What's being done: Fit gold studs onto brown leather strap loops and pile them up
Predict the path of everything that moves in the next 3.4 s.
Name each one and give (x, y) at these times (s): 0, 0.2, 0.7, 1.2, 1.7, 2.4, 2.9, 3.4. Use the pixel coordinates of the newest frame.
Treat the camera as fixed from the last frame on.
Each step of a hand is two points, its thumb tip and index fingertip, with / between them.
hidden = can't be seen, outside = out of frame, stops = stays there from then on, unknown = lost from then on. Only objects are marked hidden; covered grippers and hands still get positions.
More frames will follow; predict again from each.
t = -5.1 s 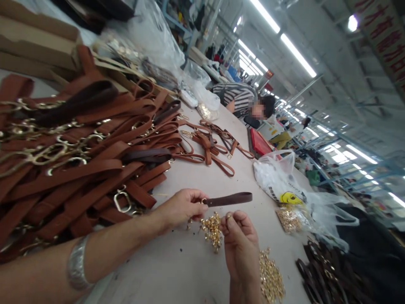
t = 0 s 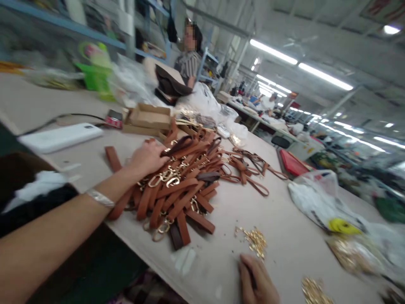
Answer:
dark brown leather strap loop: (177, 146) (184, 150) (180, 148) (230, 181) (259, 229) (274, 251) (261, 242) (271, 252)
left hand: (171, 156)/(169, 153) (172, 155)/(170, 152) (170, 156)/(167, 154) (218, 197)/(221, 191) (243, 249)/(249, 243) unknown
right hand: (244, 267)/(240, 261) (250, 269)/(246, 259) (240, 243)/(233, 235) (247, 238)/(243, 237) (246, 251)/(242, 249) (244, 260)/(250, 262) outside outside

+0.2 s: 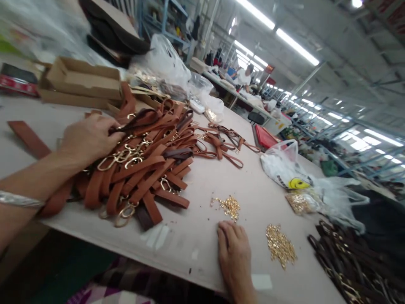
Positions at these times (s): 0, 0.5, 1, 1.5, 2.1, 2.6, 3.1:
dark brown leather strap loop: (136, 123) (124, 118) (191, 152) (225, 197) (238, 213) (229, 208) (236, 214)
left hand: (122, 132)/(121, 129) (117, 131)/(114, 129) (182, 173)/(187, 166) (212, 217)/(218, 211) unknown
right hand: (221, 231)/(218, 224) (213, 212)/(206, 206) (218, 207)/(215, 206) (215, 218)/(212, 217) (213, 226)/(219, 226) (280, 261)/(275, 254) (275, 262)/(267, 260)

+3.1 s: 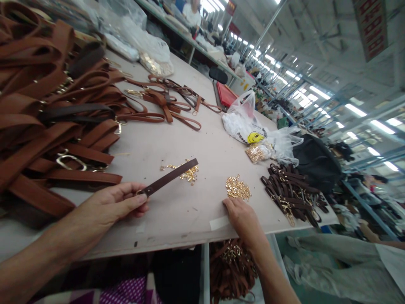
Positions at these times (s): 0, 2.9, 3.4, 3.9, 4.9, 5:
dark brown leather strap loop: (171, 177) (160, 182) (271, 182) hidden hidden hidden
dark brown leather strap loop: (24, 211) (24, 211) hidden hidden (68, 196) (86, 190)
left hand: (150, 195)/(151, 196) (140, 220)/(146, 220) unknown

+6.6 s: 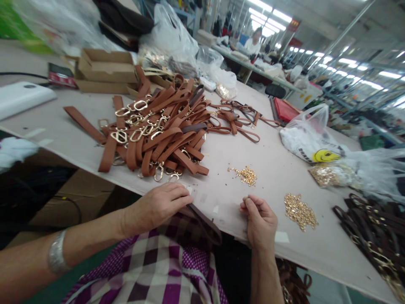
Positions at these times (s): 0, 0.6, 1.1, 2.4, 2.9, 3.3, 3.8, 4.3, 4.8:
dark brown leather strap loop: (204, 221) (228, 194) (231, 199) (241, 191) (247, 191) (235, 178) (232, 170) (233, 173) (239, 178)
small gold stud: (244, 201) (216, 212) (215, 218) hidden hidden hidden hidden hidden hidden
left hand: (183, 205)/(192, 203) (212, 215)/(220, 211) (214, 218)/(224, 213) (229, 210)/(226, 204) (225, 208)/(224, 207) (216, 192)/(215, 191) (217, 185)/(215, 185) (215, 187)/(215, 188) (215, 191)/(217, 193)
right hand: (247, 200)/(248, 198) (216, 215)/(215, 215) (217, 220)/(214, 218) (289, 214)/(281, 207) (269, 208)/(267, 205) (290, 213)/(288, 207) (287, 210)/(281, 202) (287, 204)/(280, 198) (224, 196)/(222, 193)

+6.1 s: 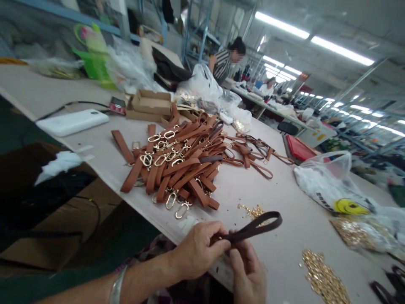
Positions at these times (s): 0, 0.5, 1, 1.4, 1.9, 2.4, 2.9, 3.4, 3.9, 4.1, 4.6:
dark brown leather strap loop: (253, 228) (277, 234) outside hidden hidden hidden hidden hidden hidden hidden hidden
dark brown leather strap loop: (211, 159) (211, 159) (214, 158) (222, 150) (228, 181) (238, 200) (241, 220) (249, 221) (262, 227) (264, 231) (252, 233)
small gold stud: hidden hidden hidden hidden (258, 232) (245, 243) (236, 243) (230, 245) hidden hidden hidden
left hand: (227, 245)/(229, 246) (234, 243)/(236, 233) (209, 162)/(205, 161) (216, 157)/(213, 159) (230, 186)/(231, 187) (237, 217)/(234, 218) (231, 220)/(238, 239) (238, 226)/(244, 241) (244, 237)/(237, 257) (244, 238)/(245, 252) (242, 250)/(239, 243)
right hand: (233, 246)/(233, 236) (266, 241)/(253, 238) outside (259, 244)/(258, 230) (262, 239)/(259, 233) (249, 243)/(250, 238) (238, 247)/(238, 244) (233, 246)/(230, 246) (235, 245)/(240, 247) (239, 248)/(243, 246) (308, 263)/(300, 256)

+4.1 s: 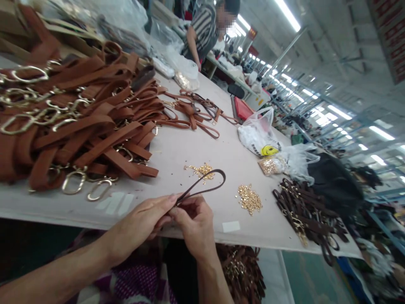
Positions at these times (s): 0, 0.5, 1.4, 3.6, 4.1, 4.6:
dark brown leather strap loop: (201, 185) (190, 190) (187, 184) (203, 204) (303, 191) hidden
left hand: (179, 198)/(184, 208) (179, 208)/(179, 204) (173, 199)/(176, 197) (178, 223)/(182, 217) unknown
right hand: (175, 208)/(181, 205) (239, 197)/(235, 194) (216, 198)/(214, 198) unknown

